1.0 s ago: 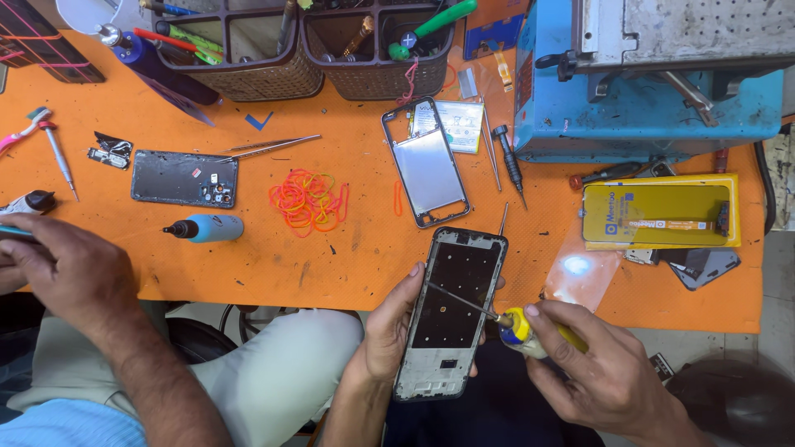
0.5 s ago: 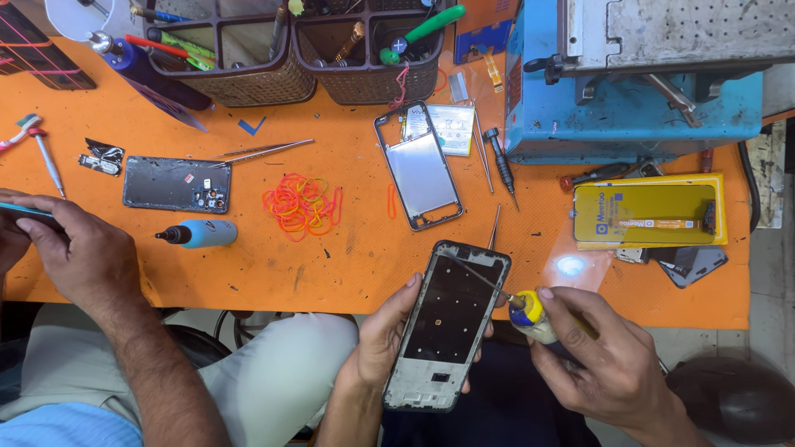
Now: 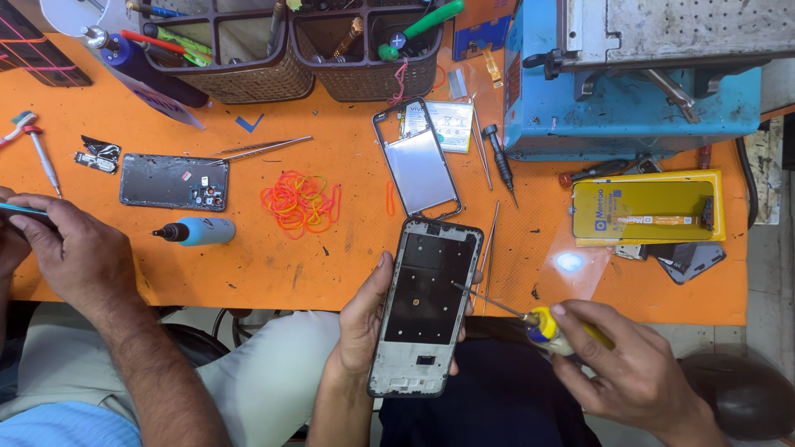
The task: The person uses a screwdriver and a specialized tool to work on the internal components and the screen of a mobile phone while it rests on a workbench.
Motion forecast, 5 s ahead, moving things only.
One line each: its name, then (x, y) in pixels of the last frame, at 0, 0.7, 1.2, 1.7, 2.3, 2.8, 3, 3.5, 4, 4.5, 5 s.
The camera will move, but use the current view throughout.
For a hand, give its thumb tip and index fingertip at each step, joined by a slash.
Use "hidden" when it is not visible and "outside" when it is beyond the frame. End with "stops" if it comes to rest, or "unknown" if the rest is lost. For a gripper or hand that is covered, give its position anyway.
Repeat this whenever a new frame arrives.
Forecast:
black and grey phone chassis: (426, 308) (421, 325) (431, 337) (434, 343) (435, 343) (414, 279) (382, 260) (370, 262) (363, 279) (405, 303) (399, 275)
yellow and blue rotary glue-removal tool: (553, 332) (580, 320) (578, 330) (574, 336) (584, 336) (559, 357) (549, 360) (543, 357) (526, 355) (518, 335) (504, 380)
left hand: (379, 255)/(457, 259) (393, 271)/(458, 288) (403, 267)/(488, 305) (411, 272)/(493, 333) (411, 273)/(495, 339) (351, 245)/(447, 225) (306, 255)/(409, 200) (292, 288)/(387, 201) (293, 322)/(388, 227) (333, 339)/(415, 249) (328, 302)/(423, 225)
right hand: (557, 356)/(553, 311) (583, 350)/(580, 299) (577, 347)/(584, 304) (570, 353)/(578, 310) (580, 350)/(592, 307) (568, 372)/(569, 328) (553, 379)/(552, 335) (545, 384)/(545, 334) (526, 379)/(534, 327) (516, 357)/(527, 308) (512, 398)/(509, 350)

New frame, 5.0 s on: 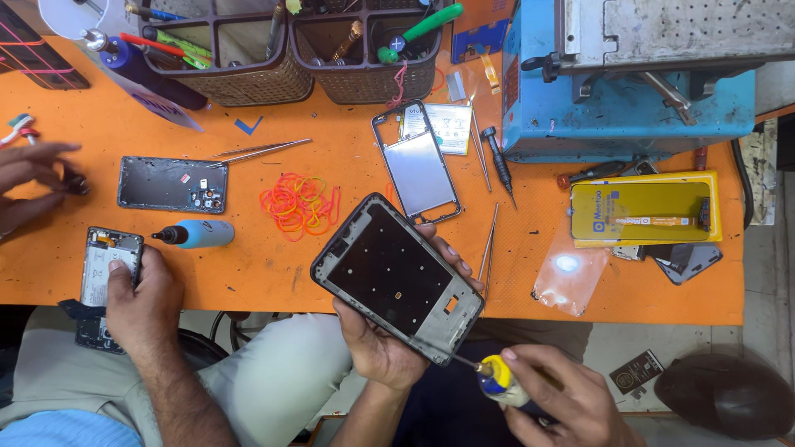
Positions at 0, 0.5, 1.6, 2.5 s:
black and grey phone chassis: (397, 279) (405, 291) (423, 297) (441, 298)
yellow and blue rotary glue-removal tool: (504, 384) (485, 388) (489, 382) (487, 362)
left hand: (327, 307)/(421, 229) (340, 321)/(432, 243) (362, 319)/(454, 251) (387, 315)/(463, 261)
right hand: (513, 402)/(509, 353) (492, 409)/(486, 358) (496, 400)/(492, 350) (489, 383)/(492, 330)

